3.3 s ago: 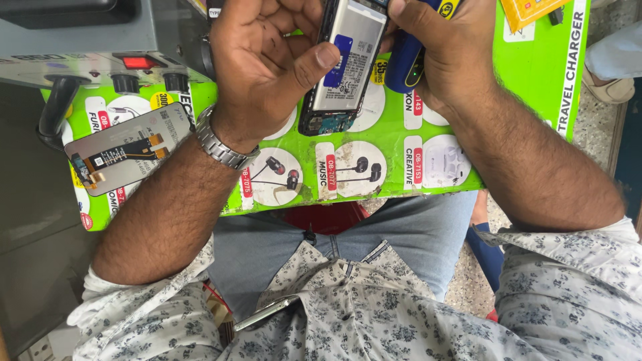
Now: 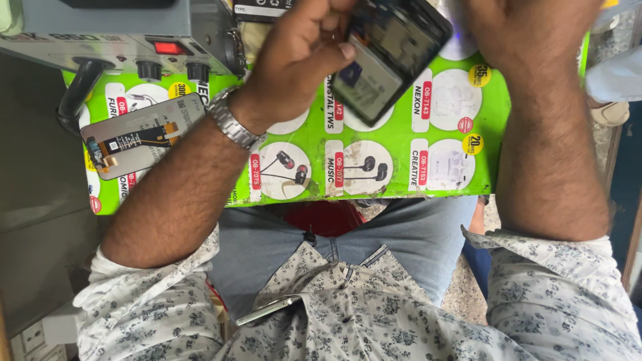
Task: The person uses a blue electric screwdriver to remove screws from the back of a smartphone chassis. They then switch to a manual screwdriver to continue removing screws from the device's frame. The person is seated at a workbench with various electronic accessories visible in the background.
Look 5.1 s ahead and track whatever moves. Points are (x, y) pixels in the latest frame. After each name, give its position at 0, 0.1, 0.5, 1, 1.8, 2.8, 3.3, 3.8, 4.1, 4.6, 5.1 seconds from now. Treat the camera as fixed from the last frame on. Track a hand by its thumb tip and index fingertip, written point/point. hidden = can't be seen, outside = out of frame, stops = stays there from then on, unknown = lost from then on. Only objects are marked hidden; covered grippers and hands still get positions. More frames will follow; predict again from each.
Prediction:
black smartphone chassis: (386, 55) (378, 58) (318, 68) (292, 49) (319, 56) (302, 41) (306, 62) (322, 77) (332, 91) (334, 107) (337, 116)
left hand: (353, 53)/(370, 18) (348, 52)/(360, 8) (277, 37)/(317, 31) (283, 33)/outside outside (239, 82)/outside (313, 123)/outside (337, 30)/(330, 9) (355, 49)/(347, 28) (362, 71)/(350, 39) (353, 93)/(354, 66)

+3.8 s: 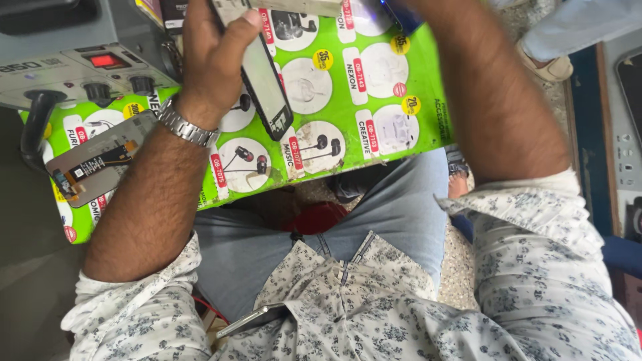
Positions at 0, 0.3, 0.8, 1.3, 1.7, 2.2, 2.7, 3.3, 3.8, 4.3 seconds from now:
black smartphone chassis: (255, 62) (268, 75) (272, 88) (283, 100) (285, 102) (279, 105) (290, 112) (295, 120) stops
slim blue manual screwdriver: hidden hidden hidden hidden hidden hidden (376, 94) (364, 106) (359, 113) (355, 113)
left hand: (254, 16)/(249, 2) (275, 30)/(269, 17) (285, 48)/(273, 26) (291, 76)/(287, 52) (284, 87)/(301, 66) (273, 73)/(270, 67) (281, 74)/(271, 54) (292, 83)/(286, 63) stops
right hand: (335, 12)/(344, 4) (347, 86)/(352, 80) (359, 138)/(366, 134) (359, 128)/(369, 127) (355, 121)/(366, 122) (350, 66)/(365, 68) (355, 88)/(362, 87) (345, 104)/(340, 102) (341, 108)/(339, 108) (337, 108)/(337, 108)

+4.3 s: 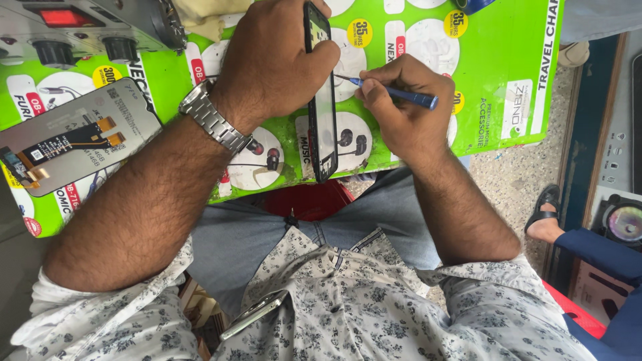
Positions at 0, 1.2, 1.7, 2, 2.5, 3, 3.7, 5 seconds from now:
slim blue manual screwdriver: (391, 91) (390, 92) (391, 86) (391, 82) (391, 84) (388, 42) (395, 54) (392, 34)
left hand: (322, 45)/(314, 12) (322, 44)/(312, 16) (324, 41)/(314, 12) (322, 40)/(315, 12) (321, 41)/(315, 13) (322, 43)/(316, 22) (323, 40)/(315, 15) (313, 43)/(322, 25)
right hand: (370, 83)/(369, 82) (371, 82)/(369, 85) (370, 79)/(367, 82) (371, 75)/(366, 76) (370, 72)/(368, 76) (368, 35)/(366, 41) (375, 40)/(375, 55) (369, 28)/(356, 27)

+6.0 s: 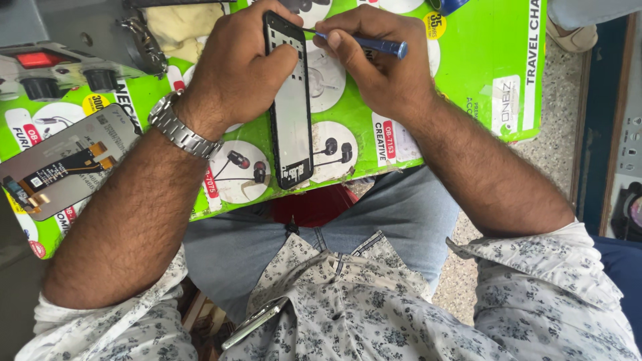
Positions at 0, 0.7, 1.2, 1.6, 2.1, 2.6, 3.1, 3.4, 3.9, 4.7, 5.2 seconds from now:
black smartphone chassis: (290, 100) (290, 99) (289, 100) (287, 100) (289, 100) (294, 102) (294, 96) (295, 102) (304, 75) (319, 123) (343, 155)
slim blue manual screwdriver: (359, 41) (354, 54) (353, 55) (362, 54) (390, 71) (387, 72) (405, 61) (409, 26) (431, 1) (382, 73) (393, 123)
left hand: (286, 52)/(293, 33) (286, 47)/(293, 27) (287, 49)/(294, 29) (282, 53)/(305, 22) (271, 67)/(313, 10) (277, 70)/(324, 11) (274, 63)/(321, 9) (286, 70)/(324, 2) (243, 22)/outside (327, 145)/(299, 72) (356, 175)/(346, 114)
right hand: (334, 35)/(326, 33) (325, 51)/(323, 39) (325, 51)/(324, 40) (335, 47)/(331, 38) (363, 54)/(359, 36) (357, 61)/(350, 39) (387, 56)/(366, 29) (372, 36)/(369, 10) (381, 10)/outside (352, 77)/(369, 67) (373, 125)/(383, 119)

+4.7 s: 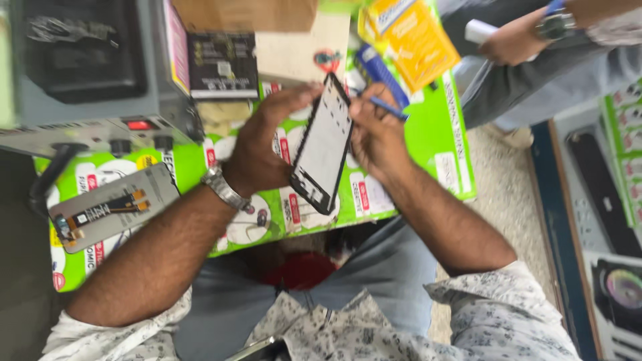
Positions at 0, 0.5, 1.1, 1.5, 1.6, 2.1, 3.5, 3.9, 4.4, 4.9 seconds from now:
black smartphone chassis: (324, 142) (344, 173) (322, 95) (317, 105) (317, 107) (311, 123) hidden (333, 125) (325, 124) (326, 126)
slim blue manual screwdriver: (379, 102) (389, 146) (436, 100) (433, 132) (423, 138) (396, 155) (397, 146) (398, 150) (397, 149) (389, 147)
left hand: (331, 161)/(310, 98) (356, 190)/(348, 135) (337, 125)/(316, 60) (313, 141)/(305, 92) (316, 145)/(306, 98) (318, 165)/(314, 117) unknown
right hand: (353, 105)/(367, 97) (370, 148)/(380, 143) (426, 82)/(419, 73) (430, 121)/(408, 101) (419, 126)/(396, 114) (386, 145)/(392, 142) (382, 143)/(391, 142) (382, 147)/(392, 146) (381, 147)/(388, 141) (376, 143)/(384, 137)

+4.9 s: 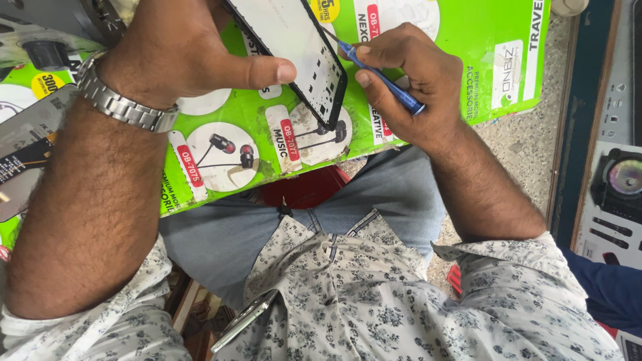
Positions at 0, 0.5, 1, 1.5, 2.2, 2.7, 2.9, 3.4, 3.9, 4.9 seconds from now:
black smartphone chassis: (293, 48) (298, 49) (295, 47) (298, 57) (300, 59) (305, 64) (307, 64) (310, 65) stops
slim blue manual screwdriver: (375, 73) (373, 62) (367, 48) (360, 33) (393, 7) (352, 27) (356, 28) (390, 6) (381, 10) (390, 12)
left hand: (279, 78)/(267, 22) (286, 86)/(274, 15) (291, 88)/(275, 12) (295, 99)/(286, 15) (295, 103)/(289, 2) (300, 110)/(298, 5) (301, 112)/outside (307, 113)/outside (308, 114)/outside (308, 117)/outside
right hand: (358, 71)/(368, 60) (354, 59)/(366, 50) (348, 46)/(360, 35) (340, 22)/(349, 7) outside (356, 32)/(342, 7) (365, 30)/(350, 7) (391, 0)/outside (378, 9)/outside (394, 5)/outside

